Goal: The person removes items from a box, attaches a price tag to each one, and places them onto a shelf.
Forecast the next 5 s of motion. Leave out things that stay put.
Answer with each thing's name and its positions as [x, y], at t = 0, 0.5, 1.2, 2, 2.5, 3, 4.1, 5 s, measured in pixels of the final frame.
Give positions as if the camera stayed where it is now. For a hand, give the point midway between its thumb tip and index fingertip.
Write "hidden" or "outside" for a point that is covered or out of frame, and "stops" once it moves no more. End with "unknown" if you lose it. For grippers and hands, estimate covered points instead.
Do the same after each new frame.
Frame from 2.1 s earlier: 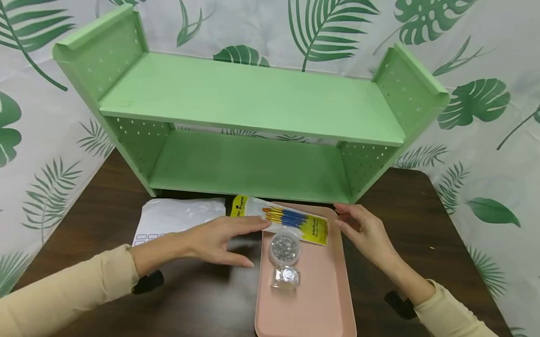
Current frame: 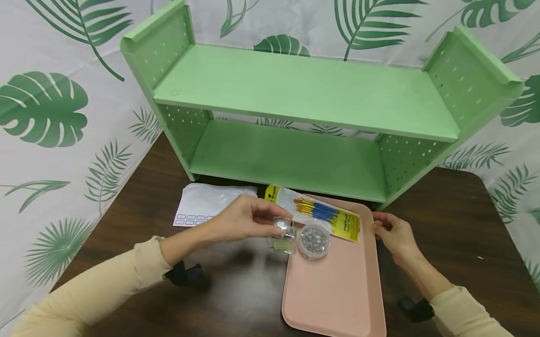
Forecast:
clear glass perfume bottle: [283, 236] [236, 238] [232, 239] stops
left hand: [287, 228] [242, 231] [236, 235] [198, 194] [184, 191] stops
right hand: [374, 220] [374, 221] [375, 222] [375, 222] [375, 222] [375, 222] [288, 191] [260, 200]

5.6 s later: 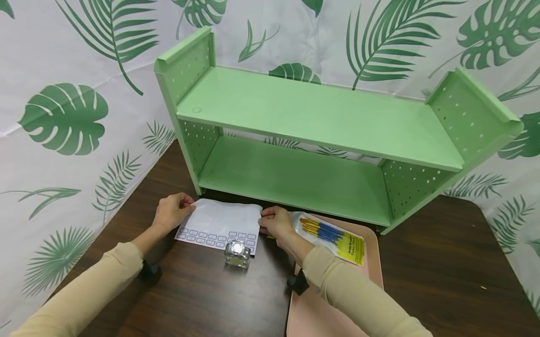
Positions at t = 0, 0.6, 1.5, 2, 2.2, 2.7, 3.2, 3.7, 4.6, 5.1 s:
white sheet of price labels: [221, 226] [227, 218] [239, 208] [243, 207] [243, 207] [245, 209] [245, 210] [245, 211] [246, 214] [226, 222]
small blue-bordered price sticker: [233, 234] [239, 229] [255, 217] [259, 216] [258, 216] [261, 216] [261, 218] [260, 220] [259, 212] [273, 222]
left hand: [195, 206] [195, 201] [206, 194] [210, 193] [210, 193] [212, 194] [212, 196] [213, 199] [214, 197] [197, 202]
right hand: [262, 218] [268, 214] [261, 215] [264, 214] [264, 213] [267, 214] [270, 218] [269, 220] [267, 219] [281, 222]

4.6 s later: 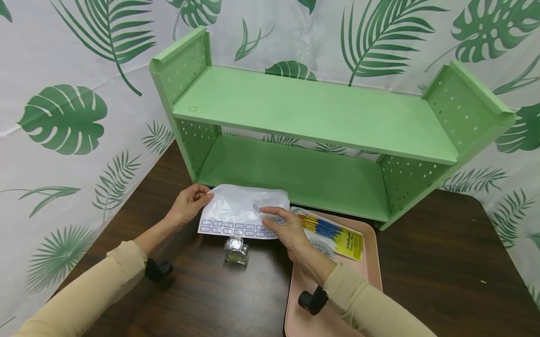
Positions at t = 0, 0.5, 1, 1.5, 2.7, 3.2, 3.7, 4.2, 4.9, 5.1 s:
white sheet of price labels: [244, 211] [225, 219] stops
small blue-bordered price sticker: [257, 209] [271, 218] [275, 226] [278, 229] [237, 256] stops
left hand: [213, 195] [197, 200] [192, 198] [247, 205] [235, 259] stops
right hand: [265, 215] [278, 219] [283, 226] [287, 230] [244, 260] [245, 258] [244, 257] [246, 255] [247, 248] [248, 249]

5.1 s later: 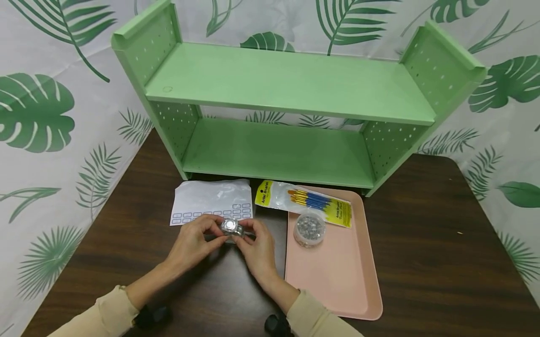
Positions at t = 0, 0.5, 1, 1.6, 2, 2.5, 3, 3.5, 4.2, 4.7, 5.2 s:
clear glass perfume bottle: [231, 230] [230, 231] [233, 231] [234, 232] [245, 220] [274, 127] [245, 73] [220, 67] [215, 66] stops
small blue-bordered price sticker: [231, 236] [231, 235] [232, 234] [233, 232] [246, 223] [278, 127] [245, 65] [218, 60] [213, 59] stops
left hand: [226, 239] [215, 234] [163, 150] [169, 136] [167, 138] [165, 138] [163, 139] stops
right hand: [239, 230] [239, 231] [241, 232] [243, 230] [256, 219] [292, 126] [256, 60] [229, 54] [223, 52] [223, 53] [237, 57]

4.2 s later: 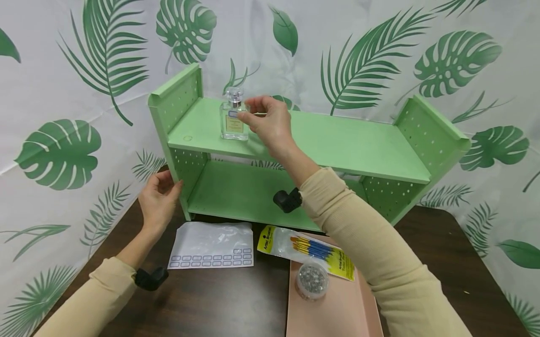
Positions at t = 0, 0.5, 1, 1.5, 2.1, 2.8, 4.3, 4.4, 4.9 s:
left hand: [180, 178] [180, 178] [180, 180] [180, 180] [182, 181] [182, 181] [177, 189] [183, 197] [281, 259]
right hand: [244, 109] [244, 110] [256, 115] [317, 151] [373, 231] [374, 260] [369, 258] stops

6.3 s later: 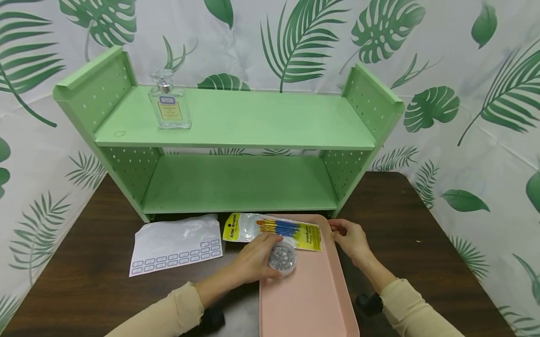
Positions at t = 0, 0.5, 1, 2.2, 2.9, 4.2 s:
round clear jar of silver beads: [282, 258] [282, 260] [277, 255] [202, 278] stops
left hand: [284, 257] [285, 258] [281, 254] [206, 274] [203, 278] [135, 234]

